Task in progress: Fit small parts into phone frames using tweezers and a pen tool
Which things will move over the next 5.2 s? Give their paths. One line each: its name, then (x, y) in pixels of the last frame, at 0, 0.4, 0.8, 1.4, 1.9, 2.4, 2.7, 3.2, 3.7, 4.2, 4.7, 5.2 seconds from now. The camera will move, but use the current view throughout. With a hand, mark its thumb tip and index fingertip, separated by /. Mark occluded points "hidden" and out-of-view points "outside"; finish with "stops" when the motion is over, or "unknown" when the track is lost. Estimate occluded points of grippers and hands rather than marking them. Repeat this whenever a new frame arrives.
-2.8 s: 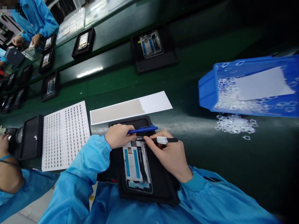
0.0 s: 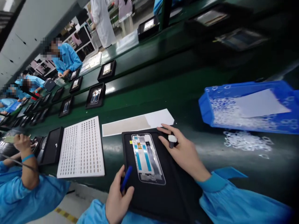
blue pen tool: (126, 179) (74, 150) (79, 129) (83, 130) (112, 139) (115, 137) (116, 135) (115, 130) (117, 132) (118, 133) (128, 142) (135, 145)
black tweezers with white wrap: (172, 141) (157, 137) (156, 142) (155, 145) (152, 135) (157, 135) (158, 134) (250, 106) (267, 106) (281, 103) (165, 146) (161, 149)
black tray with phone frame: (153, 169) (151, 172) (152, 166) (151, 174) (154, 177) stops
left hand: (130, 185)/(124, 166) (76, 146)/(88, 156) (86, 129)/(84, 127) (92, 128)/(89, 129) (126, 138)/(122, 136) (130, 136)/(125, 135) (131, 134)/(124, 133) (128, 132)/(120, 131) (130, 133)/(122, 133) (131, 134)/(124, 133) (141, 145)/(137, 143) (146, 148)/(144, 145)
right hand: (161, 136)/(162, 125) (150, 141)/(145, 134) (153, 149)/(143, 136) (142, 147)/(140, 139) (136, 138)/(140, 128) (141, 136)/(145, 127) (143, 135)/(147, 127) (223, 112)/(222, 100) (232, 107)/(232, 100) (238, 107)/(240, 103) (161, 145)/(154, 141) (161, 148)/(150, 142)

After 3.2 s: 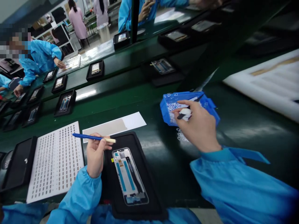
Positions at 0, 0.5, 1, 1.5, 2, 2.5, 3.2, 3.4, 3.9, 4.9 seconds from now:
blue pen tool: (93, 138) (95, 139) (97, 140) (107, 147) (114, 149) (124, 154) (100, 147) (125, 164) (130, 169) (132, 143)
black tweezers with white wrap: (188, 110) (196, 110) (202, 108) (138, 147) (135, 149) (136, 149) (136, 150) (136, 149) (136, 149) (145, 122)
left hand: (106, 138)/(99, 137) (108, 139)/(101, 139) (109, 140)/(103, 139) (119, 148)/(115, 147) (123, 151)/(122, 148) (127, 152)/(127, 149) (110, 146)/(110, 148) (116, 155)/(121, 153) (119, 156)/(125, 152) (131, 140)/(128, 132)
right hand: (174, 115)/(172, 105) (178, 111)/(178, 105) (181, 111)/(182, 108) (135, 146)/(130, 143) (136, 148)/(127, 144) (137, 147)/(128, 144) (134, 147)/(128, 145) (134, 147)/(128, 145) (134, 147)/(128, 145) (135, 121)/(135, 123)

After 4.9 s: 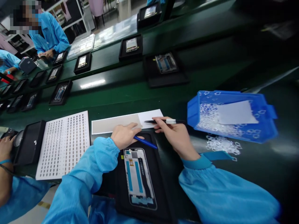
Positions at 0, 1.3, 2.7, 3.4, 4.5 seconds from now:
blue pen tool: (144, 142) (137, 141) (140, 142) (142, 143) (78, 112)
black tweezers with white wrap: (166, 121) (163, 149) (162, 150) (160, 152) (171, 147)
black tray with phone frame: (140, 176) (140, 176) (140, 176) (141, 177) (103, 102)
left hand: (143, 138)/(141, 129) (134, 146)/(133, 148) (135, 148)/(135, 148) (136, 148)/(134, 147) (89, 115)/(85, 108)
right hand: (154, 119)/(152, 121) (148, 146)/(154, 152) (148, 146)/(152, 152) (145, 149)/(151, 153) (163, 138)/(157, 128)

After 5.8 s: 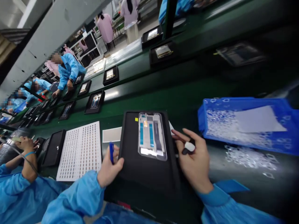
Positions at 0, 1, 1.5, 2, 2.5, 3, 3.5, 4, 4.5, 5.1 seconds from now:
blue pen tool: (112, 154) (78, 158) (73, 138) (72, 140) (118, 152) (125, 143) (121, 143) (127, 148) (134, 154) (144, 164)
black tweezers with white wrap: (189, 147) (173, 152) (173, 152) (173, 152) (163, 155) (173, 157) (241, 122) (182, 151) (172, 154) (171, 157)
black tray with phone frame: (149, 151) (152, 182) (153, 181) (153, 180) (154, 187) stops
left hand: (125, 158)/(119, 150) (81, 149)/(91, 158) (80, 138)/(78, 136) (80, 136)/(79, 136) (134, 152)/(131, 151) (140, 145)/(134, 145) (136, 146)/(130, 145) (141, 153)/(138, 152) (145, 157)/(144, 157) (150, 160)/(151, 159)
right hand: (176, 139)/(179, 130) (159, 148)/(161, 137) unknown

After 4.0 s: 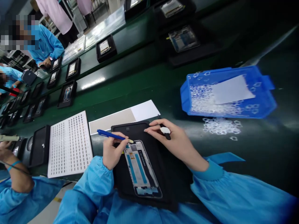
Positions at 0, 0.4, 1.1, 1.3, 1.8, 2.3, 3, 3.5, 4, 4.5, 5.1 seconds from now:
blue pen tool: (114, 136) (121, 141) (131, 148) (134, 149) (123, 138) (108, 136) (123, 142) (128, 145) (128, 148) (122, 152) (120, 146)
black tweezers with white wrap: (165, 131) (156, 134) (156, 137) (201, 135) (196, 151) (150, 144) stops
left hand: (128, 138)/(125, 137) (132, 142)/(131, 141) (137, 143)/(137, 142) (136, 143)/(138, 143) (133, 140)/(131, 140) (118, 134)/(121, 137) (131, 143)/(131, 140) (135, 144)/(137, 142) (135, 146)/(137, 144) (132, 147)/(133, 146) (131, 145)/(130, 144)
right hand: (147, 129)/(150, 127) (147, 134)/(143, 131) (146, 134)/(144, 131) (188, 133)/(185, 131) (180, 143)/(175, 139) (145, 141)/(139, 140) (150, 142)/(140, 138) (152, 144)/(140, 138) (151, 142)/(141, 138) (150, 141)/(141, 138) (149, 141)/(141, 137)

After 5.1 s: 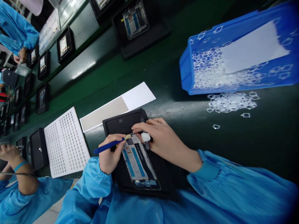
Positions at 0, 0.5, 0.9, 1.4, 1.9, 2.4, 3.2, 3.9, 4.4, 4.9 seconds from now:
blue pen tool: (111, 145) (115, 148) (123, 151) (136, 156) (139, 153) (134, 115) (132, 116) (131, 124) (132, 125) (137, 127)
black tweezers with white wrap: (146, 137) (146, 136) (145, 137) (145, 136) (154, 131) (142, 91) (143, 80) (158, 138) stops
left hand: (123, 141)/(122, 141) (125, 142)/(126, 142) (128, 142)/(131, 141) (123, 145)/(128, 140) (125, 143)/(130, 138) (123, 113)/(127, 107) (125, 111)/(127, 106) (129, 132)/(128, 134) stops
right hand: (143, 133)/(133, 130) (144, 133)/(133, 131) (144, 133)/(133, 131) (142, 133)/(132, 131) (143, 127)/(134, 122) (126, 94)/(129, 95) (125, 80)/(135, 83) (140, 133)/(147, 139) stops

